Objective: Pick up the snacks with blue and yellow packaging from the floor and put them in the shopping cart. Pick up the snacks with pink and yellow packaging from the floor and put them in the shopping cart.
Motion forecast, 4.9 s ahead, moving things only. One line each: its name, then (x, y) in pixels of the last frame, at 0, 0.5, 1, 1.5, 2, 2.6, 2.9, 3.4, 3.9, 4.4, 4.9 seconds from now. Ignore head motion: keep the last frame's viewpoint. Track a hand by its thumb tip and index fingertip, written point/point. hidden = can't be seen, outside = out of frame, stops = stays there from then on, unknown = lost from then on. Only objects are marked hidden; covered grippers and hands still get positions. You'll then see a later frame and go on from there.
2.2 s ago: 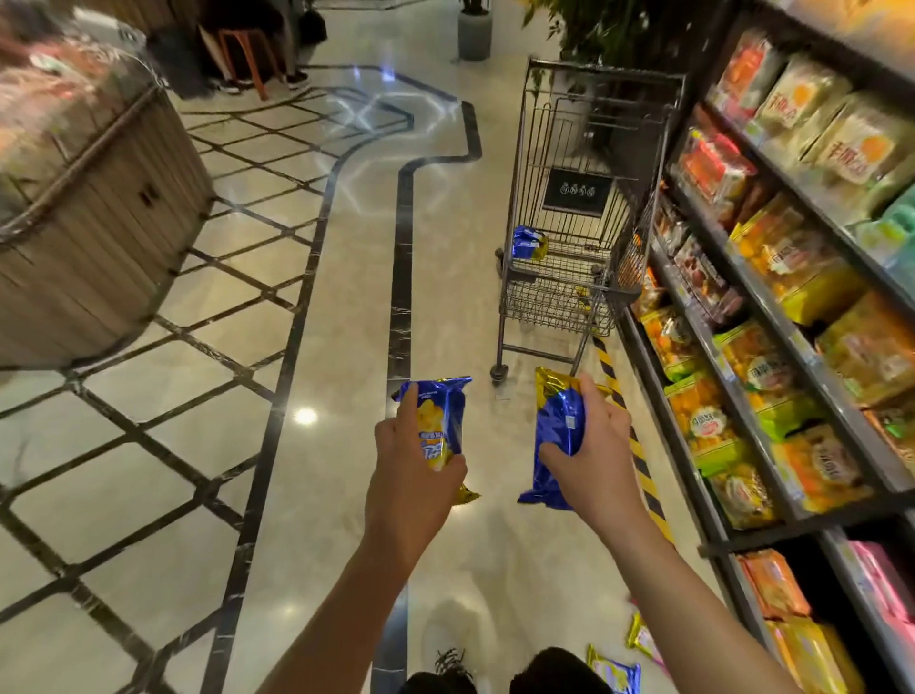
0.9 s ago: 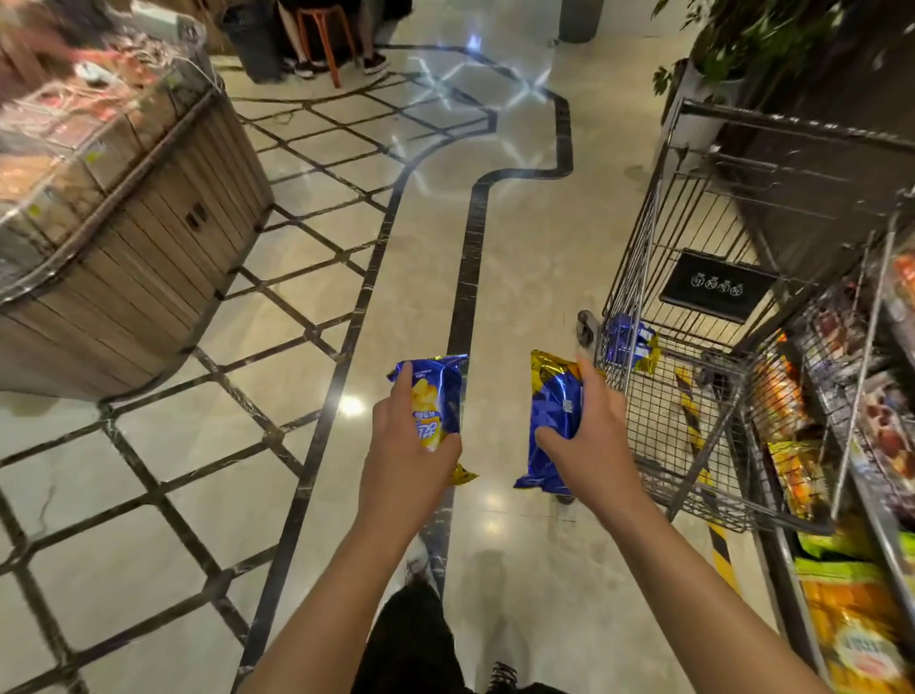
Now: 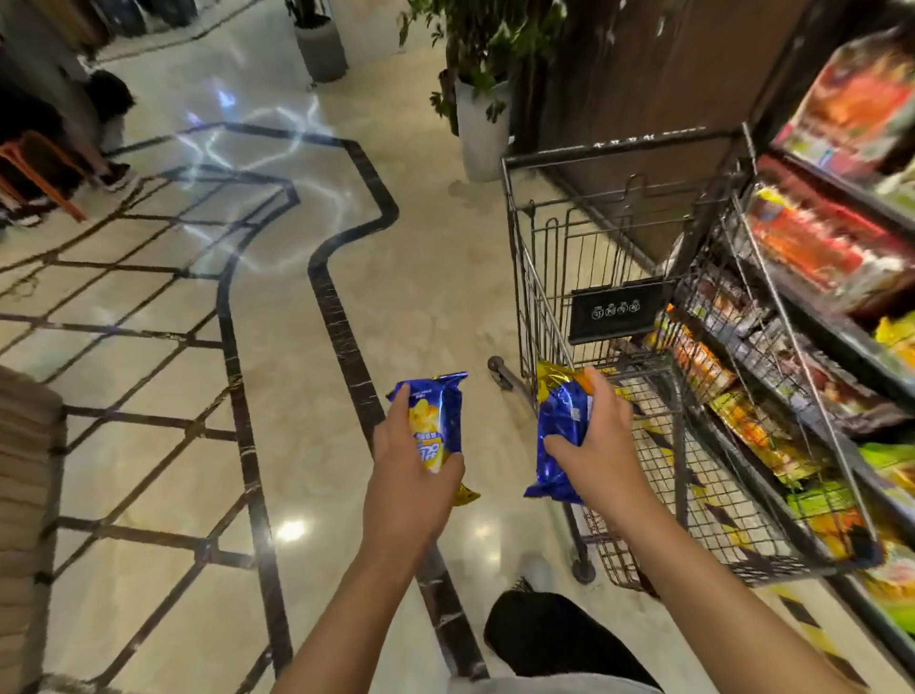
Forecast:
blue and yellow snack pack: (435, 429) (551, 349) (630, 337) (597, 406) (576, 448) (579, 454) (579, 454) (579, 454) hidden hidden hidden
blue and yellow snack pack: (560, 432) (658, 372) (690, 376) (638, 447) (594, 469) (600, 480) (600, 480) (600, 480) hidden hidden hidden
left hand: (458, 454)/(406, 385) (580, 355)/(566, 287) (647, 327)/(657, 288) (617, 398)/(638, 372) (591, 449)/(613, 422) (624, 408)/(660, 391) (695, 386)/(743, 363) (827, 520)/outside outside outside outside
right hand: (548, 437)/(588, 362) (654, 364)/(704, 325) (686, 360)/(748, 356) (642, 432)/(687, 441) (597, 453)/(633, 468) (654, 442)/(695, 459) (701, 426)/(753, 445) (867, 579)/outside outside unknown

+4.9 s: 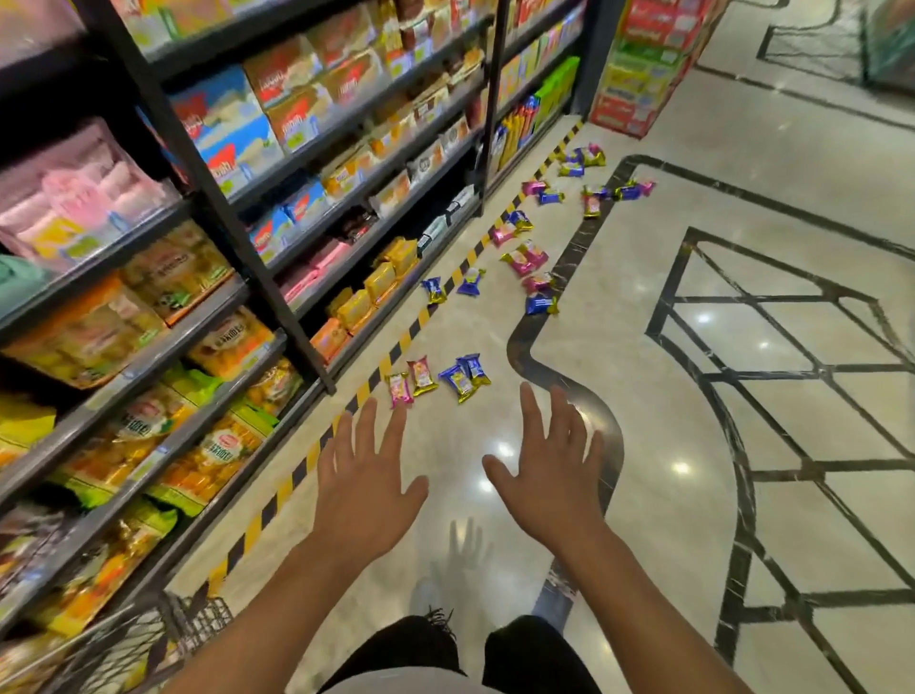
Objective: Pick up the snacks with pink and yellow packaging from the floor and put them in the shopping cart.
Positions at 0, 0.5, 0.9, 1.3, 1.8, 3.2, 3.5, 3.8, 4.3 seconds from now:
pink and yellow snack pack: (399, 389) (399, 389) (399, 389) (399, 389) (399, 389) (399, 384) (396, 370) (385, 334) (349, 233)
pink and yellow snack pack: (420, 375) (420, 375) (420, 375) (420, 375) (420, 375) (418, 371) (416, 358) (419, 321) (406, 220)
left hand: (426, 459)/(393, 387) (435, 339)/(405, 285) (426, 275)/(390, 232) (384, 256)/(354, 219) (378, 278)/(354, 249) (408, 391)/(393, 375) (404, 380)/(388, 359) (393, 343)/(377, 320) (361, 242)/(338, 221)
right hand: (488, 441)/(531, 376) (488, 312)/(514, 258) (458, 254)/(470, 206) (411, 223)/(424, 186) (393, 255)/(407, 226) (410, 375)/(416, 359) (413, 361)/(415, 341) (418, 328)/(421, 303) (402, 229)/(406, 195)

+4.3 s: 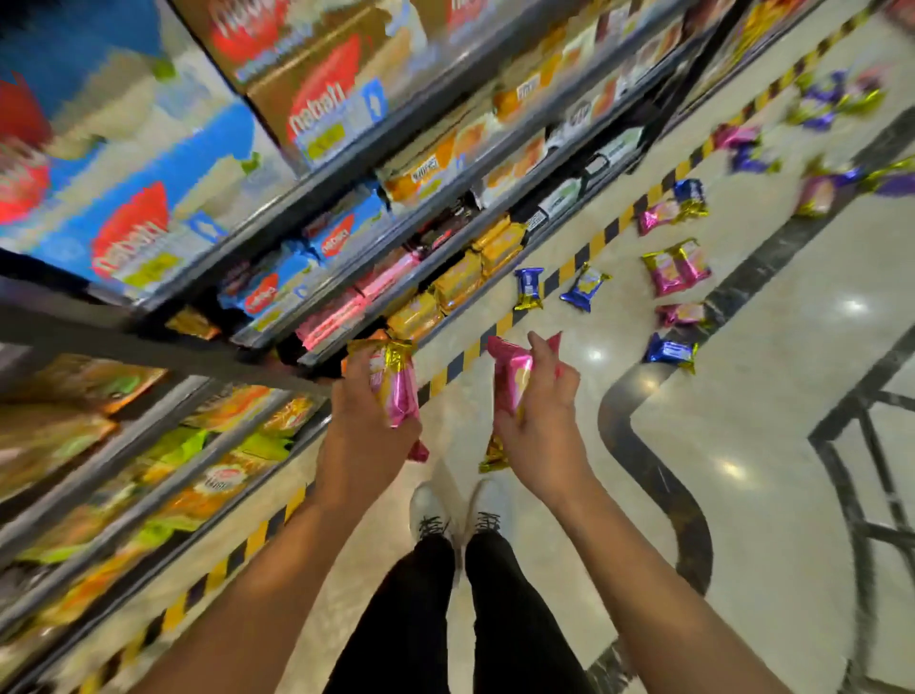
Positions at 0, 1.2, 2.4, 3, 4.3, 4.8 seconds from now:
pink and yellow snack pack: (396, 389) outside hidden hidden outside outside
pink and yellow snack pack: (515, 389) outside hidden hidden outside outside
left hand: (415, 410)/(381, 352) outside unknown
right hand: (501, 408)/(531, 332) outside unknown

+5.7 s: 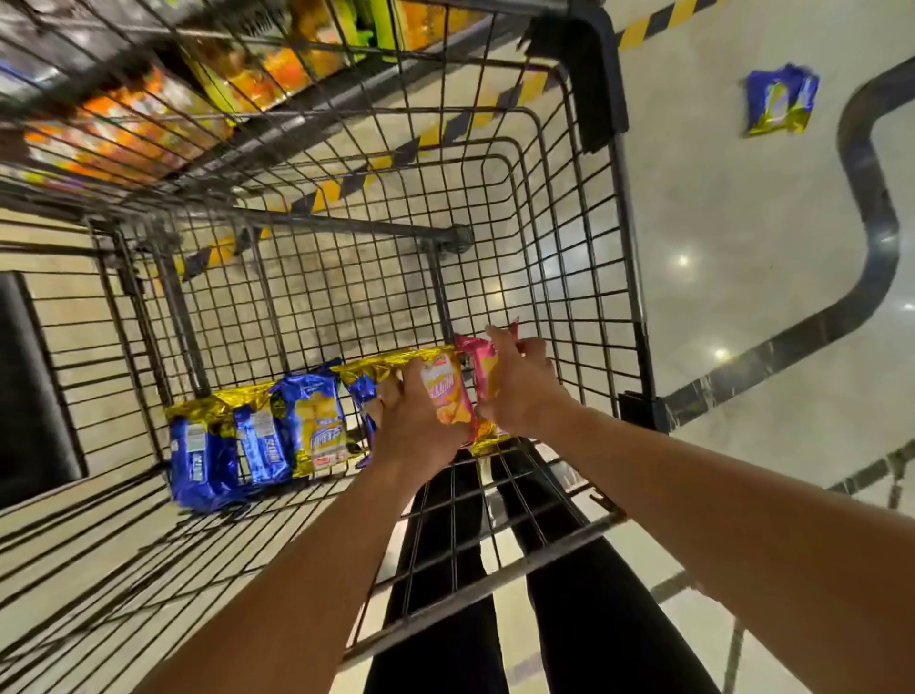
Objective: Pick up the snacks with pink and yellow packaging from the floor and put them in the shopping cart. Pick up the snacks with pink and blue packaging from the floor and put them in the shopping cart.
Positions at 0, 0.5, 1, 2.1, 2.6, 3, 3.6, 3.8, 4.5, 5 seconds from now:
pink and yellow snack pack: (486, 381) (514, 395) (514, 395) hidden hidden hidden hidden hidden hidden hidden
left hand: (467, 427)/(416, 357) (399, 418)/(350, 327) unknown
right hand: (482, 409)/(492, 327) (561, 404)/(570, 298) unknown

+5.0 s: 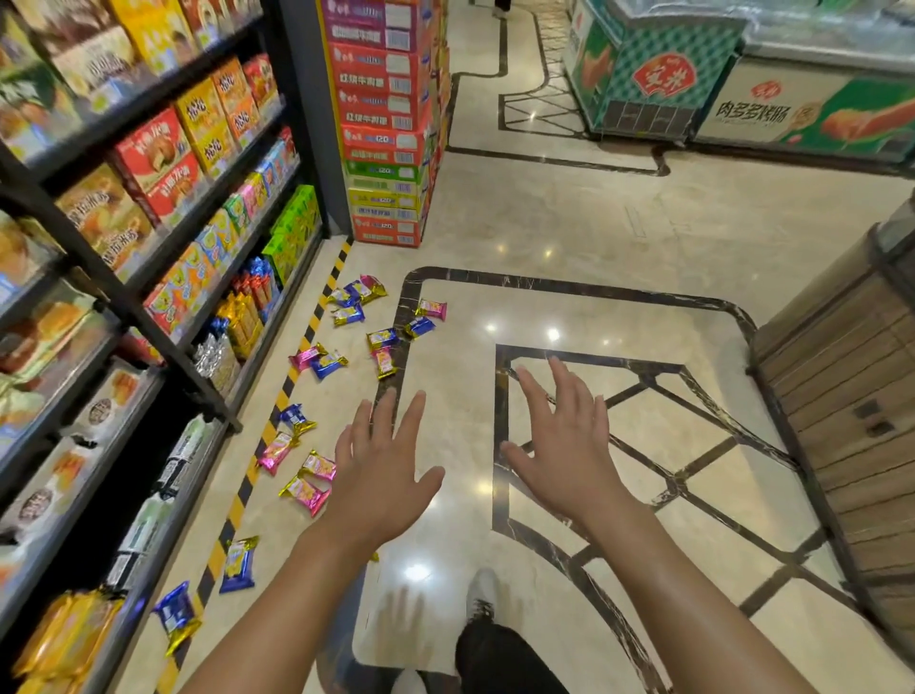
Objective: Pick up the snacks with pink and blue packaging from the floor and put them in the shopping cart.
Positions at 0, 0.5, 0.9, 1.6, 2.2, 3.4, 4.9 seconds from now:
left hand: (439, 451)/(413, 380) (459, 320)/(432, 267) (459, 275)/(435, 231) (417, 192)/(395, 163) (407, 167)/(377, 145) (363, 239)/(335, 233) (391, 365)/(378, 355)
right hand: (502, 432)/(523, 359) (490, 305)/(502, 251) (489, 256)/(495, 212) (441, 181)/(442, 142) (427, 150)/(416, 123) (368, 223)/(351, 210) (383, 344)/(364, 338)

